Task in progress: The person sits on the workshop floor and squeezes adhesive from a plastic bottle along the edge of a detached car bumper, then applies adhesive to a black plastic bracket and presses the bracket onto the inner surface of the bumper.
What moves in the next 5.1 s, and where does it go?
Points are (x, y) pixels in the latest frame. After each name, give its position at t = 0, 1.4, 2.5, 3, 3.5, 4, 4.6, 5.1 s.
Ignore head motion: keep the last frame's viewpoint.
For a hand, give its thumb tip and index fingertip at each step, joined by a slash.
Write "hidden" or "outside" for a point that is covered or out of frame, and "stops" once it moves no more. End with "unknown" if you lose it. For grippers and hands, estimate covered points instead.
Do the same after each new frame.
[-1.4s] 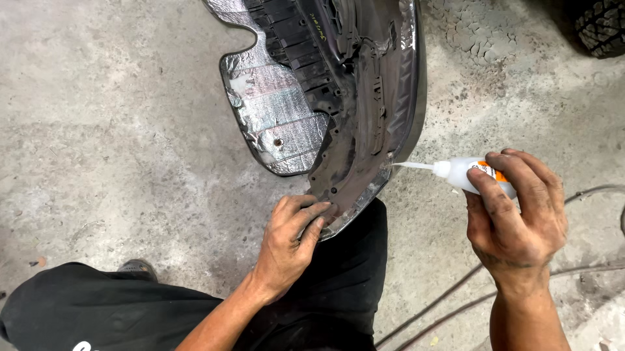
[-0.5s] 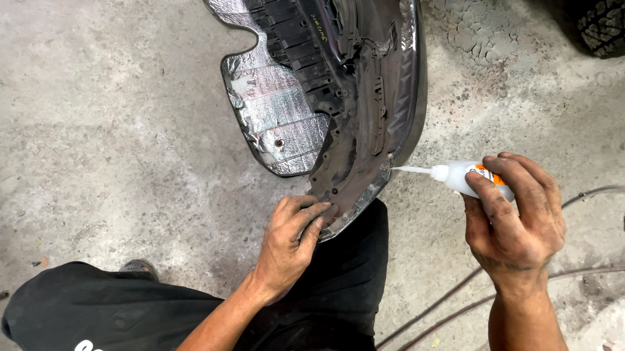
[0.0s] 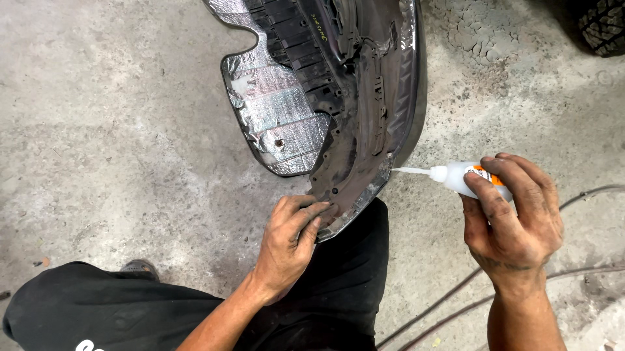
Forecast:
white plastic glue bottle with orange label: (467, 177) (412, 211) (418, 219) (417, 221) (406, 217) (372, 253) (373, 281) (330, 267)
left hand: (319, 220)/(326, 207) (367, 221)/(352, 185) (367, 208)/(366, 189) (366, 207)/(367, 185) (349, 209)/(349, 187) unknown
right hand: (463, 181)/(470, 174) (411, 220)/(420, 202) (414, 230)/(426, 211) (414, 231)/(425, 213) (404, 225)/(414, 205) (372, 271)/(376, 249) (378, 292)/(381, 271) (356, 318)/(348, 309)

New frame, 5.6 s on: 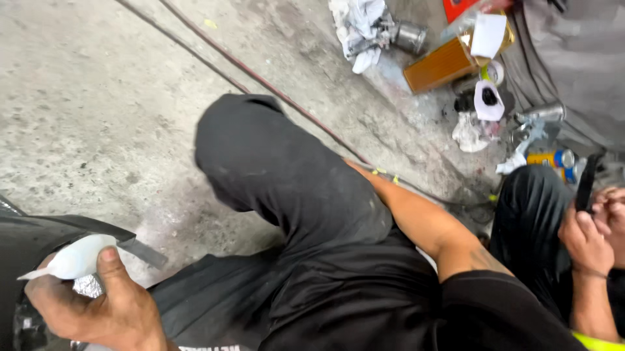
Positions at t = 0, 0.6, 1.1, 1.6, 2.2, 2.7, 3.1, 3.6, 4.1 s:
white plastic glue bottle with orange label: (78, 258) (106, 230) (100, 191) (87, 154) (99, 151) (97, 128) (102, 121) (112, 141) (113, 125)
left hand: (113, 255)/(82, 267) (123, 221)/(88, 222) (109, 173)/(94, 183) (97, 139)/(74, 148) (113, 139)/(94, 147) (106, 112)/(88, 119) (103, 101)/(86, 109) (124, 134)/(111, 139) (128, 119)/(108, 120)
right hand: (317, 173)/(317, 167) (318, 123)/(324, 105) outside outside outside outside outside outside outside

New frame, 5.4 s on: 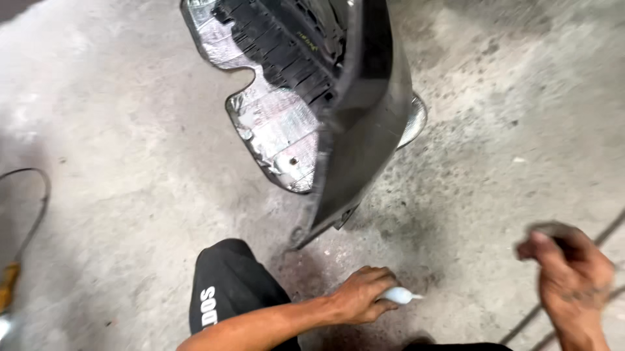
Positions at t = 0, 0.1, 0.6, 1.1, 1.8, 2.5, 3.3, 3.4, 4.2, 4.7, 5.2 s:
white plastic glue bottle with orange label: (396, 295) (388, 300) (361, 314) (349, 315) (346, 315) (346, 308) (323, 310) (304, 315) (308, 294) (378, 336) outside
left hand: (395, 311)/(400, 293) (384, 315)/(390, 297) (360, 330)/(365, 310) (347, 331)/(353, 313) (343, 332)/(350, 315) (343, 325)/(352, 307) (320, 324)/(324, 300) (300, 327)/(302, 304) (201, 250)/(205, 239) (306, 217)/(311, 205) (377, 117)/(376, 87)
right hand: (537, 235)/(534, 236) (494, 219)/(490, 216) (349, 156)/(351, 160) (347, 155)/(355, 158) (339, 153)/(351, 154) (338, 167)/(349, 159) (402, 308)/(411, 284) (365, 339)/(372, 304) (310, 307)/(298, 286) outside/(374, 322) outside/(472, 323)

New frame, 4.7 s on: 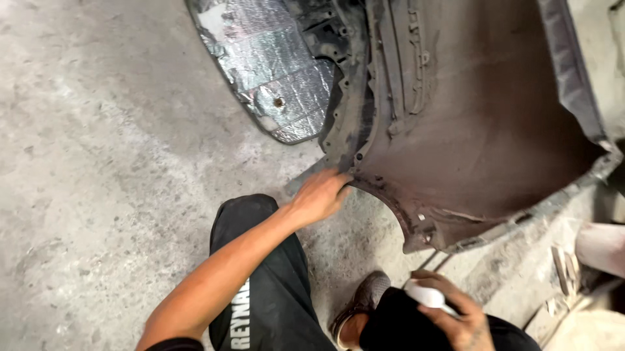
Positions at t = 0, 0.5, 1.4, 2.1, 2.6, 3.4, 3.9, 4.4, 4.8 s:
white plastic glue bottle with orange label: (426, 295) (516, 306) hidden (462, 326) (504, 319) (509, 325) (504, 324) (501, 321) (499, 320)
left hand: (349, 187)/(350, 174) (433, 94)/(439, 59) (436, 76)/(438, 73) (448, 75)/(444, 71) (608, 167)/(619, 159) (579, 173)/(580, 178) (583, 161)/(574, 180) (594, 167)/(574, 185) (592, 170)/(572, 188)
right hand: (422, 308)/(418, 284) (500, 306)/(500, 282) (475, 283)/(462, 270) (460, 326)/(453, 304) (500, 333)/(504, 298) (501, 340)/(506, 305) (496, 339)/(503, 304) (496, 335)/(502, 300) (490, 336)/(498, 299)

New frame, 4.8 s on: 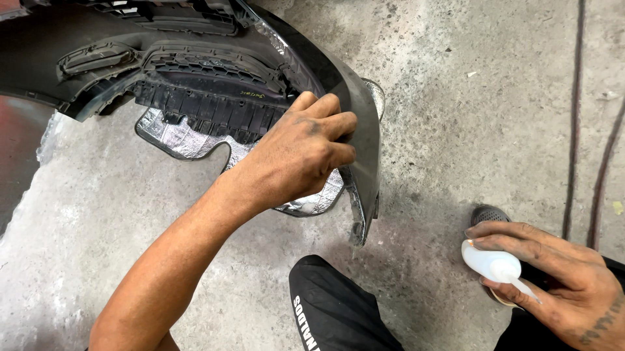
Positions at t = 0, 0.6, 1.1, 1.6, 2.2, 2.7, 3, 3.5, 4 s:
white plastic glue bottle with orange label: (493, 262) (490, 264) (485, 257) (484, 258) (481, 259) (481, 261) (485, 259) (453, 164) (414, 104)
left hand: (339, 148)/(345, 164) (333, 141)/(340, 154) (336, 141)/(340, 155) (331, 140)/(338, 152) (331, 141)/(340, 148) (321, 141)/(342, 139) (352, 195)/(351, 167) (374, 260)/(377, 240) (363, 249)/(347, 221)
right hand: (490, 285)/(479, 242) (486, 285)/(477, 243) (487, 281)/(475, 237) (484, 280)/(475, 239) (479, 281)/(468, 242) (478, 284)/(470, 243) (483, 281)/(474, 240) (455, 183)/(457, 150) (417, 114)/(399, 93)

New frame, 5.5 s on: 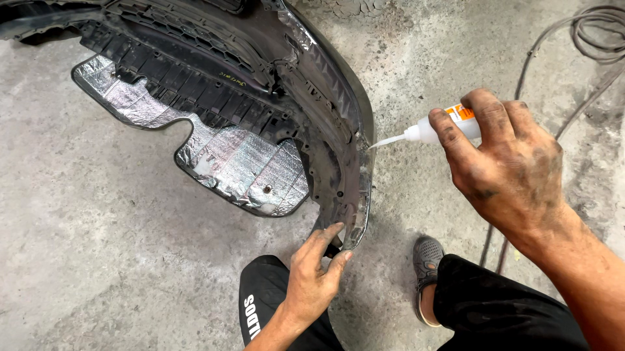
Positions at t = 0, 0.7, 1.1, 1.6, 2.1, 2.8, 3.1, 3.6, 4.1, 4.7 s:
white plastic glue bottle with orange label: (444, 126) (444, 126) (447, 130) (449, 133) (447, 133) (447, 134) (449, 139) (449, 143) stops
right hand: (447, 130)/(433, 111) (445, 129)/(432, 113) (447, 133)/(434, 116) (448, 140)/(436, 121) (445, 138)/(434, 118) (447, 139)/(434, 120) (449, 142)/(436, 122) (452, 148)/(435, 127) stops

